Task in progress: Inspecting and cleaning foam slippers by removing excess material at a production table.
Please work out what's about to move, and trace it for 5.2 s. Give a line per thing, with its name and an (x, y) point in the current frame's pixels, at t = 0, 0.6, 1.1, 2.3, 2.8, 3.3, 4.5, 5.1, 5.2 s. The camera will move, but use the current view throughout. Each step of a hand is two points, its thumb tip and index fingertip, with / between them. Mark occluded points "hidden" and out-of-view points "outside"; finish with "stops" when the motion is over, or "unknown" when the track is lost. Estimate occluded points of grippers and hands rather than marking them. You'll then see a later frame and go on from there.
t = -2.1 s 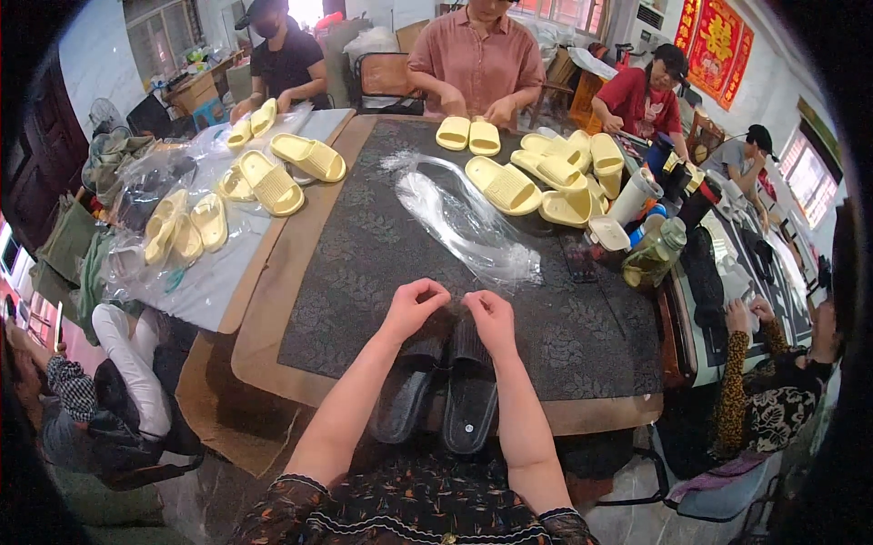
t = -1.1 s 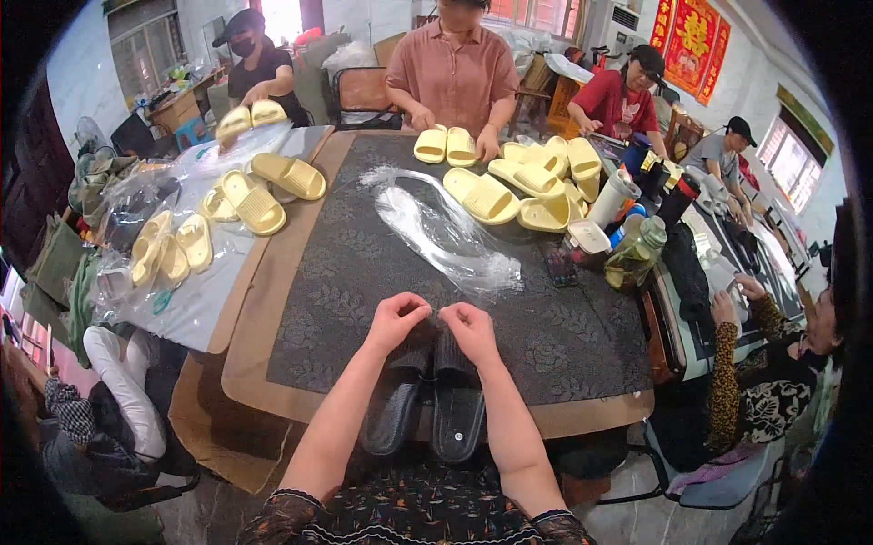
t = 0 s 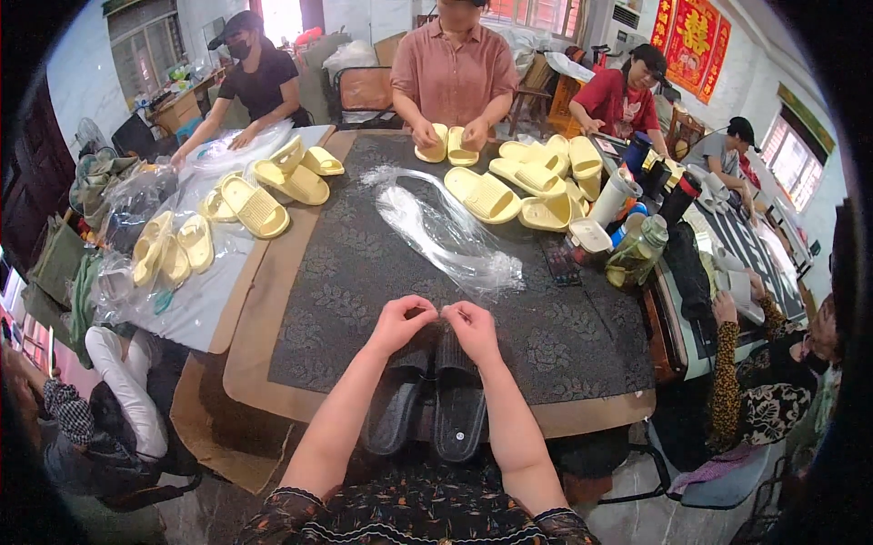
black foam slipper (left foot): (396, 392) (396, 392) (396, 392) (394, 390) (406, 384) (407, 386) (578, 362) (590, 351) (590, 351)
black foam slipper (right foot): (458, 396) (458, 396) (458, 396) (458, 385) (463, 376) (463, 373) (621, 371) (626, 360) (626, 360)
yellow foam slipper (left foot): (292, 183) (292, 183) (292, 183) (292, 183) (292, 183) (292, 183) (292, 183) (367, 321) (374, 338)
yellow foam slipper (right foot): (254, 206) (254, 206) (254, 206) (254, 206) (254, 206) (251, 207) (420, 399) stops
left hand: (434, 315)/(432, 314) (432, 314)/(431, 312) (427, 311)/(426, 308) (414, 296)/(416, 297) (312, 249)/(304, 238) (257, 213)/(240, 197) (402, 399)/(412, 377) (353, 307)/(373, 295) (357, 316)/(373, 304)
right hand: (447, 310)/(446, 315) (448, 312)/(446, 316) (446, 310)/(445, 314) (421, 386)/(451, 386) (432, 383)/(455, 387) (431, 399)/(454, 400) (602, 353)/(614, 360) (429, 423)/(443, 389) (430, 407)/(445, 373)

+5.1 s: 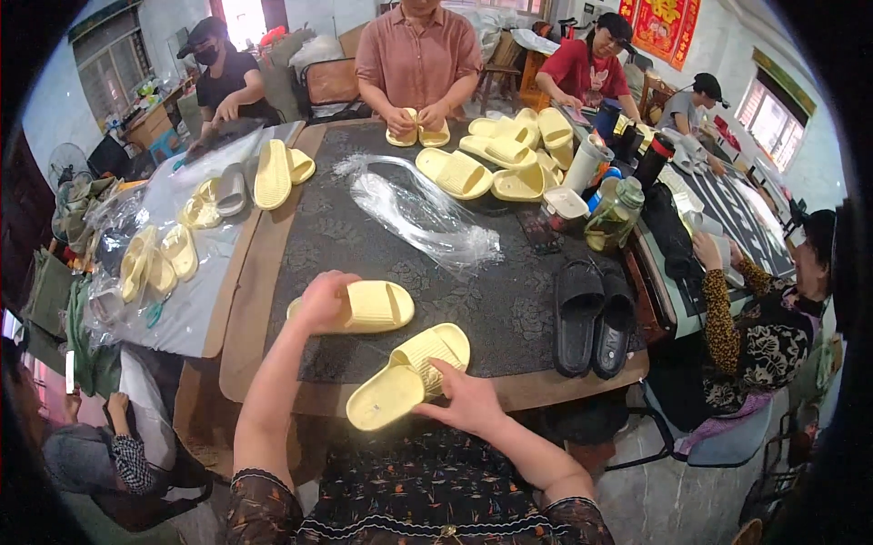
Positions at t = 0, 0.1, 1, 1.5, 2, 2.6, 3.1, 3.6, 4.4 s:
yellow foam slipper (left foot): (355, 308) (363, 324) (390, 361) (384, 349) (388, 359) stops
yellow foam slipper (right foot): (409, 376) (408, 372) (441, 358) stops
left hand: (339, 294)/(357, 280) (344, 303)/(358, 290) (402, 343)/(400, 329) (437, 366)/(429, 355) (403, 318)/(402, 315) (415, 319)/(412, 313) stops
right hand: (423, 401)/(434, 366) (423, 384)/(434, 350) (461, 349)/(461, 327) (460, 348)/(463, 326) (459, 329)/(459, 325) (429, 317)/(431, 313) (427, 320)/(430, 319) (433, 313)/(435, 312) (438, 308)/(439, 309)

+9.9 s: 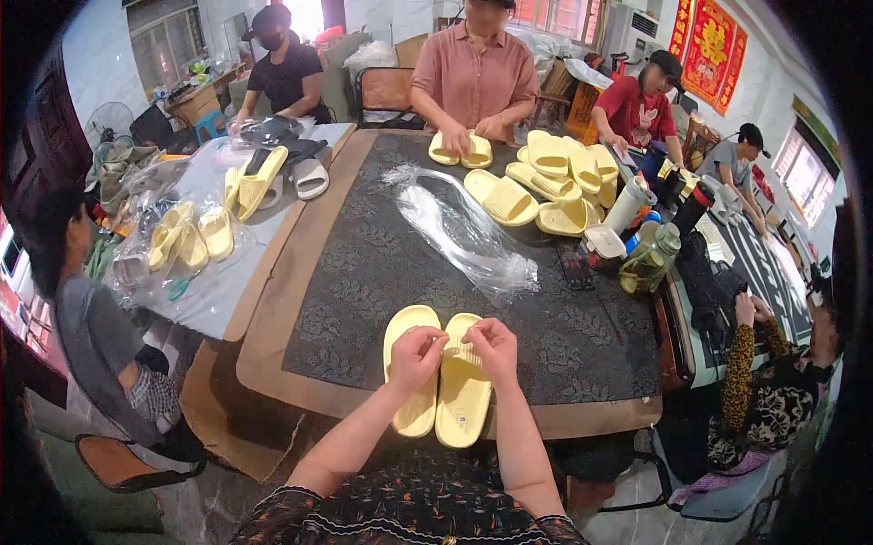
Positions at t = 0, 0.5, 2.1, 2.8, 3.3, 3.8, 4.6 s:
yellow foam slipper (left foot): (413, 372) (413, 372) (413, 372) (480, 382) (606, 335) (602, 325) (601, 335)
yellow foam slipper (right foot): (464, 380) (464, 380) (465, 379) (528, 382) (640, 336) (633, 333) (635, 343)
black ribbed foam slipper (left foot): hidden hidden (289, 188) (289, 188) (289, 188) (283, 183) (439, 361)
black ribbed foam slipper (right foot): hidden hidden (322, 182) (322, 182) (322, 182) (319, 177) (521, 399)
left hand: (443, 341)/(441, 338) (447, 341)/(444, 338) (442, 333)/(441, 331) (401, 324)/(399, 319) (316, 205)/(299, 201) (289, 183)/(287, 189) (434, 309)/(402, 326)
right hand: (471, 331)/(472, 331) (468, 335)/(468, 332) (452, 379)/(468, 367) (506, 378)/(517, 383) (626, 331)/(632, 340) (599, 343)/(606, 331) (493, 380)/(474, 367)

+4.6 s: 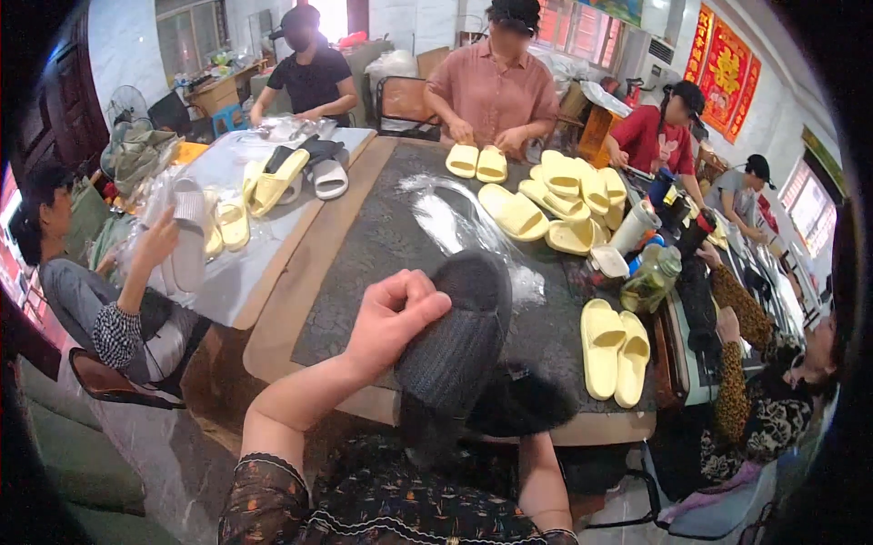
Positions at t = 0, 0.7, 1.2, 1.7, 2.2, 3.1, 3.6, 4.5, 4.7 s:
black ribbed foam slipper (left foot): (450, 352) (403, 375) stops
black ribbed foam slipper (right foot): (518, 401) (479, 375) (478, 376) stops
left hand: (447, 305)/(417, 319) (424, 316)/(404, 324) (452, 322)/(450, 317) (443, 299)/(445, 299) (451, 308)/(451, 308) (443, 301)/(443, 302) (453, 311)/(451, 311) (449, 308)/(448, 309) (446, 305)/(444, 306)
right hand: (493, 382)/(475, 369) (492, 380)/(502, 358) (489, 381)/(506, 357) (464, 313)/(469, 305) (459, 313)/(460, 311) stops

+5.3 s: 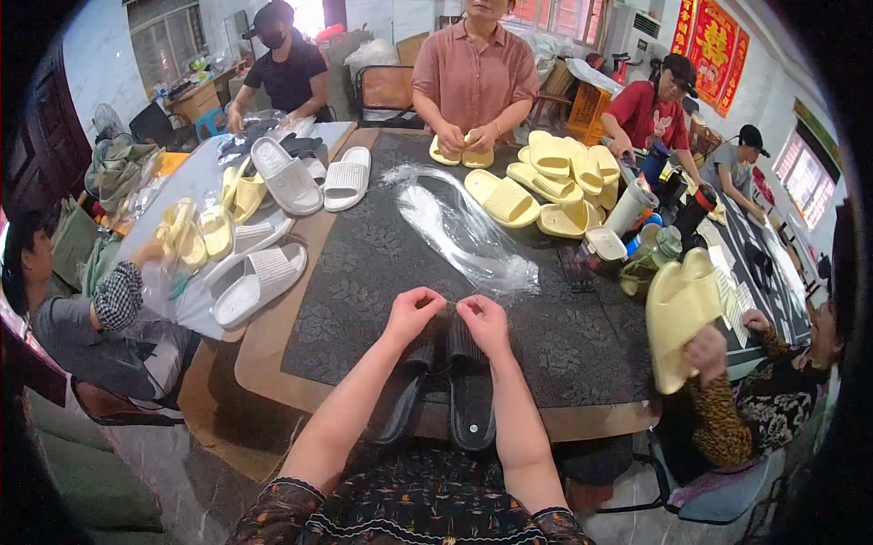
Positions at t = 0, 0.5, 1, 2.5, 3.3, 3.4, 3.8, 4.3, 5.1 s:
left hand: (444, 304)/(443, 304) (447, 308)/(446, 306) (442, 303)/(440, 301) (441, 302)/(440, 302) (450, 309)/(449, 309) (441, 303)/(440, 302) (442, 302)/(440, 302) (444, 305)/(442, 304) (321, 264)/(310, 258)
right hand: (458, 308)/(460, 307) (457, 309)/(458, 307) (457, 309)/(459, 307) (458, 308)/(460, 308) (459, 310)/(460, 309) (457, 308)/(458, 307) (457, 309)/(459, 309) (458, 309)/(460, 306) (455, 389)/(476, 372)

